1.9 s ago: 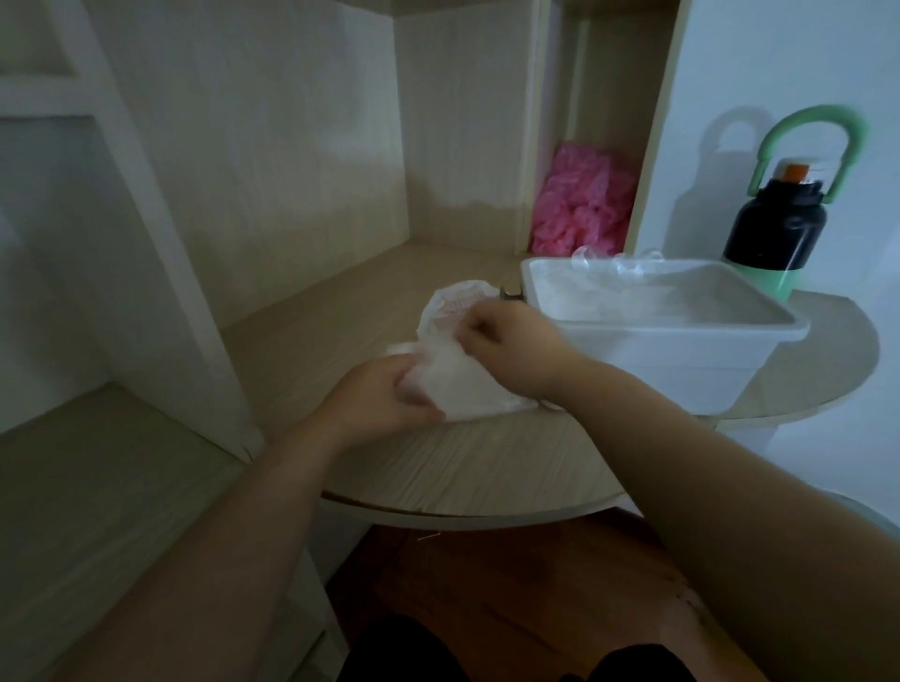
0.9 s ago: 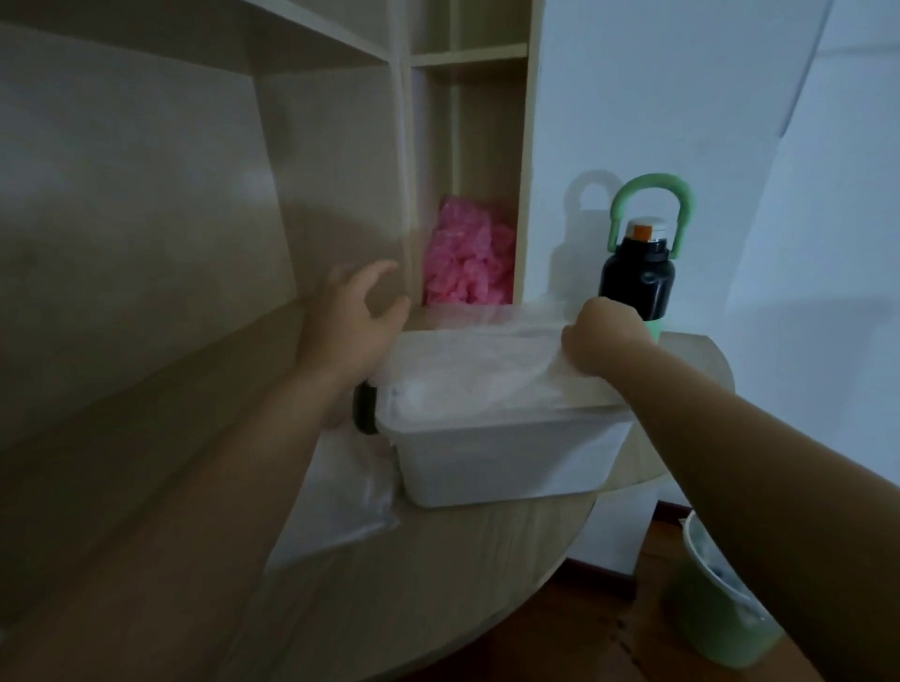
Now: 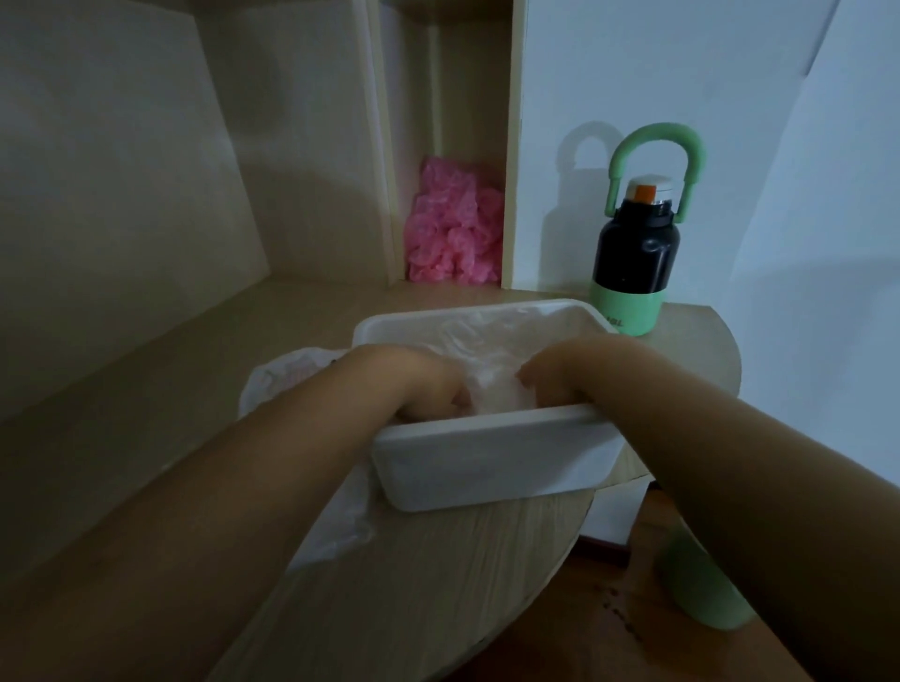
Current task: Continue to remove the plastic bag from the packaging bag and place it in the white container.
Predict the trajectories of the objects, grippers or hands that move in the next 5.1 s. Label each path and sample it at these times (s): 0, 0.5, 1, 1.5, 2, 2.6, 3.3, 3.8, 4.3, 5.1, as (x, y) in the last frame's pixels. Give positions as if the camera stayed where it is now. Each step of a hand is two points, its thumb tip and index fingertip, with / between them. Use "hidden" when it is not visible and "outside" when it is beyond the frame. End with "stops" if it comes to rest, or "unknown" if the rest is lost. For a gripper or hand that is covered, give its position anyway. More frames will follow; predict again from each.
clear thin plastic bag: (492, 373) (400, 384) hidden hidden hidden hidden hidden hidden hidden hidden
clear thin plastic bag: hidden hidden hidden hidden hidden (166, 589) (161, 609) (159, 614) (178, 592) outside
left hand: (450, 421)/(465, 415) (311, 329)/(334, 313) (234, 549)/(212, 497) (215, 573)/(231, 566) (208, 585)/(223, 582) (183, 550)/(179, 522) (136, 532)/(162, 581) (114, 519)/(147, 563) (139, 519)/(161, 542) (218, 513)/(211, 525)
right hand: (535, 412)/(523, 385) (411, 313)/(405, 317) (295, 527)/(298, 476) (282, 544)/(289, 477) (242, 599)/(290, 455) (279, 537)/(307, 459) (315, 499)/(313, 523) (327, 490)/(323, 493) (330, 526)/(322, 530) (254, 512)/(244, 441)

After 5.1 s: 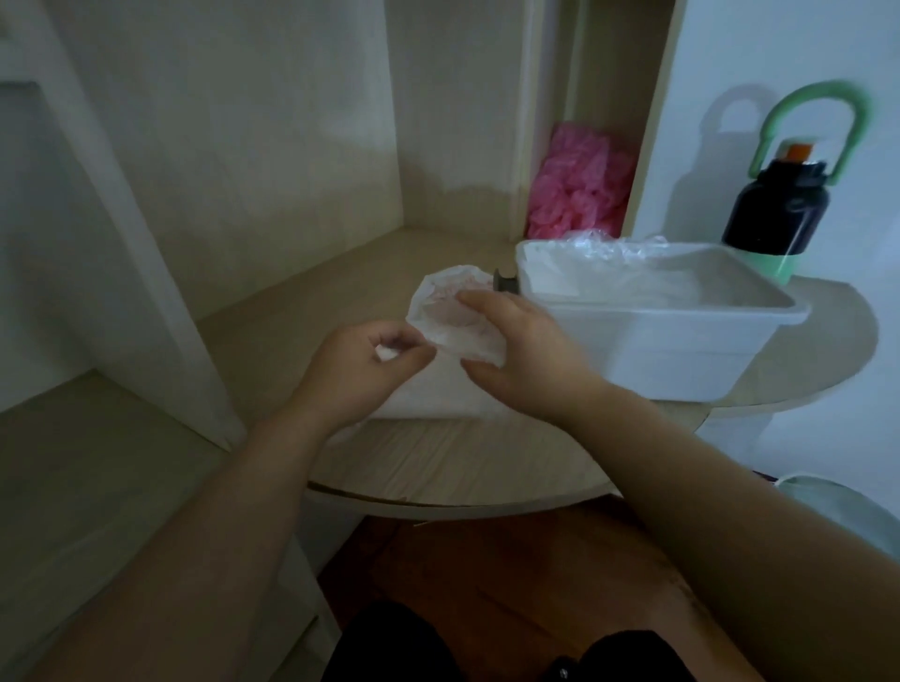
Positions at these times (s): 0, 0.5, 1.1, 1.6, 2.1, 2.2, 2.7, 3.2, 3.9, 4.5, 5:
clear thin plastic bag: (429, 368) (503, 233) (695, 245) (647, 267) (624, 251) (624, 251) hidden hidden hidden hidden hidden
clear thin plastic bag: hidden hidden hidden hidden hidden hidden hidden hidden (428, 371) (416, 358) (410, 352)
left hand: (438, 345)/(439, 347) (424, 237)/(429, 257) (612, 284)/(608, 270) (578, 323)/(590, 306) (586, 239)/(599, 236) (549, 227)/(571, 215) (428, 387)/(421, 363) (400, 400)/(400, 395) (445, 402)/(395, 328) (390, 340)/(392, 342) (408, 361)/(408, 316)
right hand: (461, 348)/(454, 301) (590, 191)/(591, 200) (743, 253)/(745, 257) (647, 328)/(641, 301) (638, 240)/(639, 225) (605, 224)/(602, 221) (460, 371)/(460, 343) (464, 387)/(473, 358) (478, 369)/(474, 396) (463, 349)/(467, 368) (433, 331)/(426, 323)

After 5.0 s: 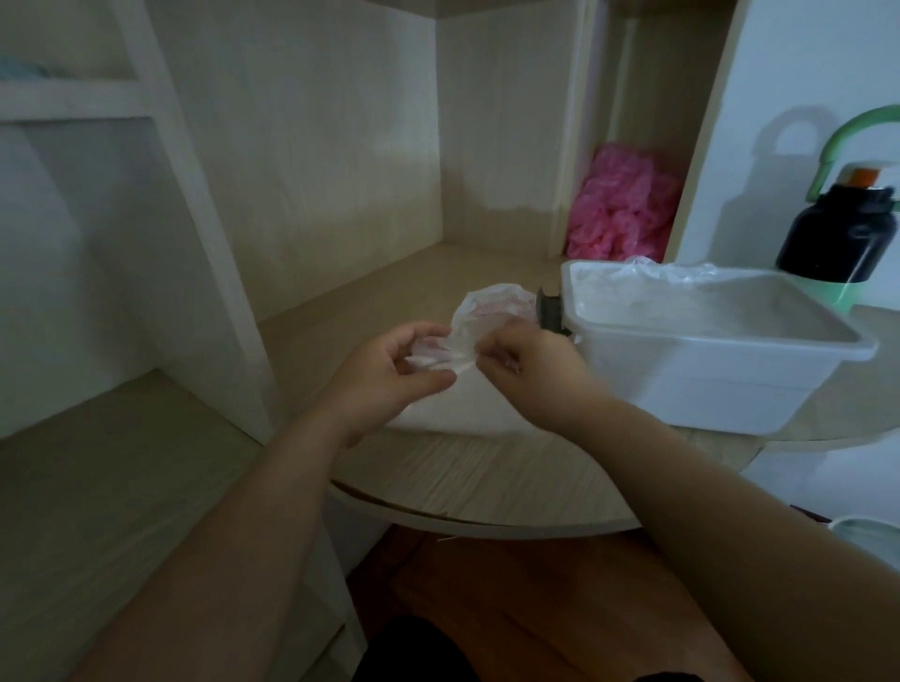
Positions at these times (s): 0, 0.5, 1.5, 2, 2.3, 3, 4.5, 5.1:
clear thin plastic bag: (457, 368) (475, 348) (688, 299) (667, 320) (659, 305) hidden hidden hidden
clear thin plastic bag: hidden hidden hidden hidden hidden hidden (469, 370) (573, 271)
left hand: (454, 377)/(456, 333) (448, 318)/(451, 304) (633, 320)/(630, 295) (629, 340)/(626, 341) (635, 295)/(621, 283) (456, 405)/(448, 377) (454, 380)/(451, 361) (538, 353)/(514, 318)
right hand: (479, 349)/(472, 340) (519, 247)/(528, 294) (780, 257)/(794, 228) (698, 355)/(688, 331) (688, 275)/(690, 258) (502, 402)/(512, 372) (494, 383)/(526, 335) (642, 200)/(645, 225)

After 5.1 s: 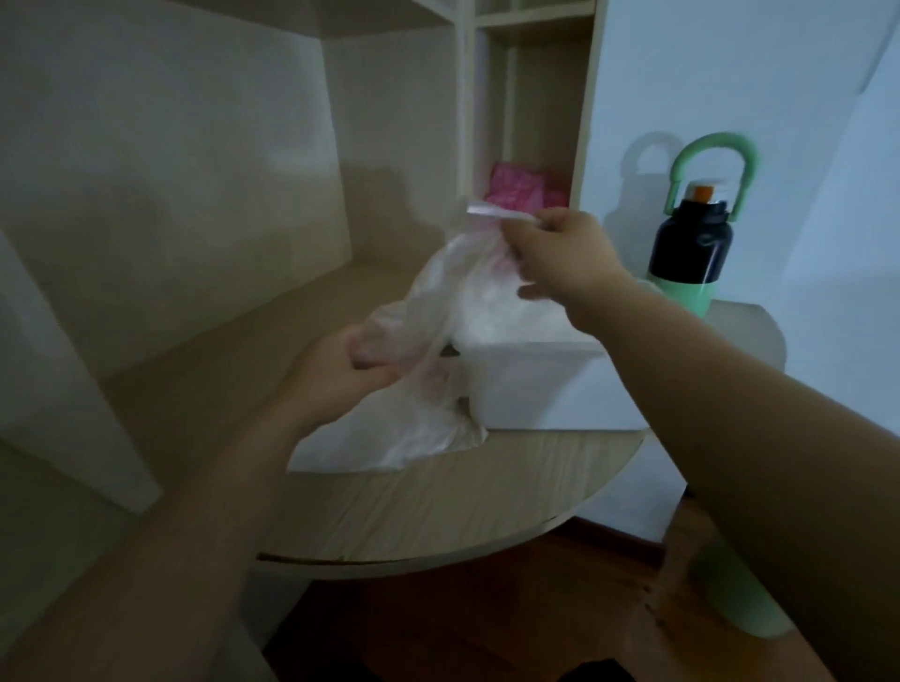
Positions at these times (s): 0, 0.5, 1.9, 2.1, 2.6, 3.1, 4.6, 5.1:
clear thin plastic bag: (450, 295) (549, 308) hidden hidden hidden hidden hidden hidden
clear thin plastic bag: hidden hidden hidden hidden hidden (356, 417) (357, 399) (472, 280)
left hand: (424, 379)/(401, 345) (507, 261)/(505, 238) (368, 365)/(372, 348) (337, 424)/(332, 399) (333, 439)/(326, 423) (348, 437)/(324, 403) (345, 439)/(316, 386) (413, 280)/(415, 279)
right hand: (505, 225)/(508, 249) (630, 288)/(632, 289) (400, 336)/(396, 322) (390, 405)/(392, 376) (374, 427)/(395, 404) (377, 435)/(387, 436) (374, 337)/(371, 362) (550, 241)/(553, 227)

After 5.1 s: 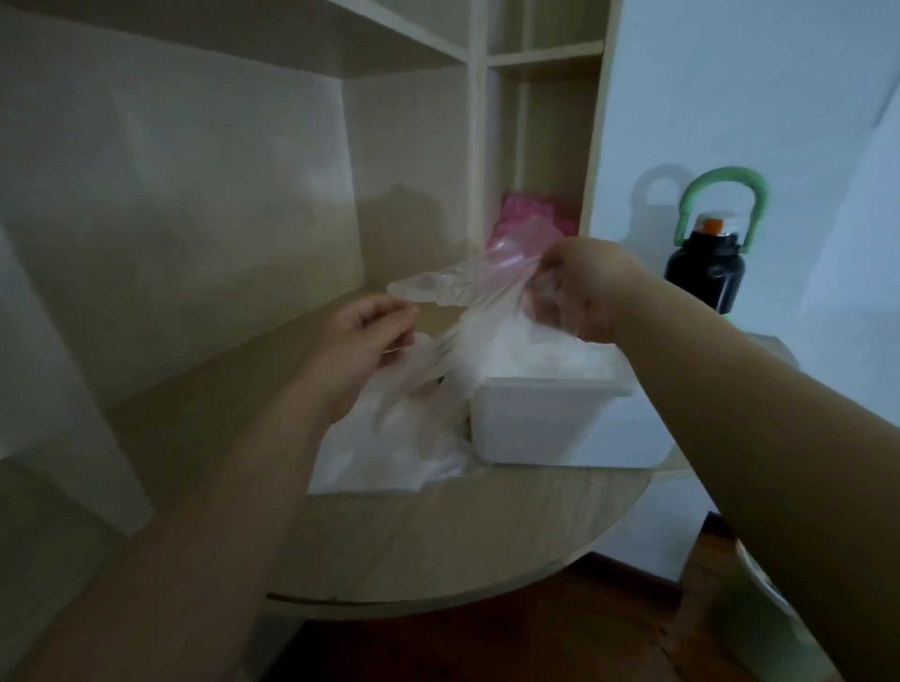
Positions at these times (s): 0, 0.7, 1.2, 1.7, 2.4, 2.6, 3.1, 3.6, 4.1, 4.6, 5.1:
clear thin plastic bag: (471, 316) (595, 349) (578, 355) (561, 360) (513, 355) hidden hidden hidden hidden hidden hidden
clear thin plastic bag: hidden hidden hidden hidden hidden hidden hidden hidden (360, 439) (356, 432) (382, 381)
left hand: (414, 313)/(416, 313) (562, 375)/(553, 361) (539, 310)/(539, 270) (525, 391)/(524, 387) (447, 331)/(442, 336) (372, 384)/(375, 376) (339, 459)/(336, 436) (345, 470)/(350, 465) (355, 467)/(263, 397) (340, 430)/(328, 407) (362, 402)/(344, 405)
right hand: (550, 277)/(553, 264) (656, 316)/(650, 319) (637, 303)/(654, 279) (585, 399)/(587, 392) (521, 295)/(526, 321) (414, 347)/(408, 344) (388, 459)/(400, 443) (384, 460)/(417, 407) (393, 457)/(397, 464) (375, 393)/(377, 380) (400, 295)/(411, 327)

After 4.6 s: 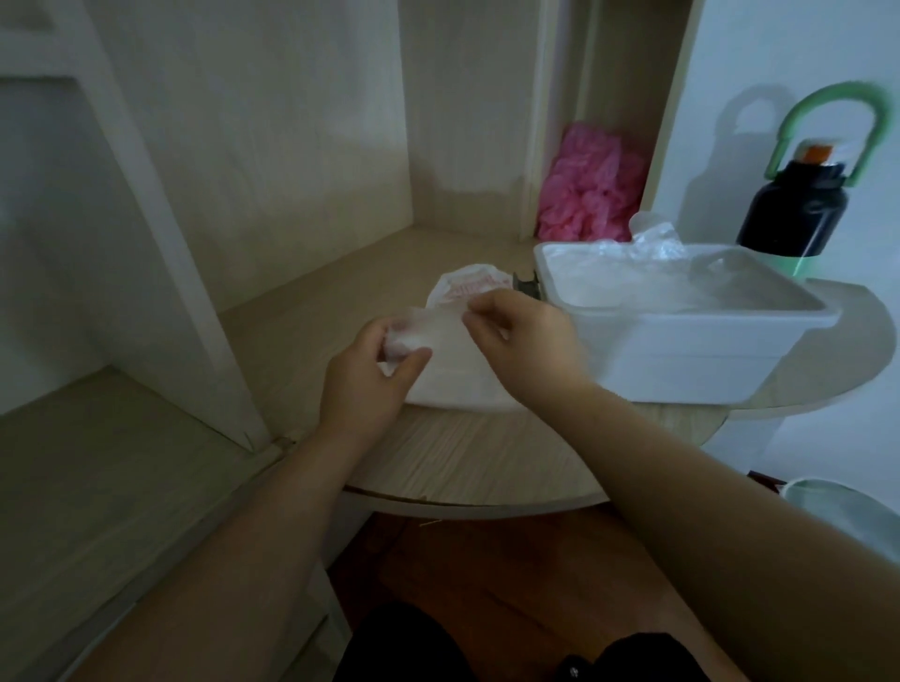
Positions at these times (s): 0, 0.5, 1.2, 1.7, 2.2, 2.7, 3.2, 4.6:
clear thin plastic bag: (443, 349) (476, 295) (650, 276) (689, 291) (674, 291) (701, 283) (702, 280) (655, 280)
left hand: (426, 347)/(413, 326) (449, 319)/(431, 323) (651, 227)/(616, 175) (658, 266)/(629, 256) (625, 256)/(636, 253) (651, 280)/(645, 260) (641, 311)/(606, 318) (428, 340)/(425, 318)
right hand: (467, 308)/(466, 298) (501, 206)/(506, 243) (714, 254)/(712, 257) (769, 264)/(778, 281) (767, 242)/(771, 255) (743, 196)/(736, 215) (767, 232)/(773, 212) (473, 306)/(462, 292)

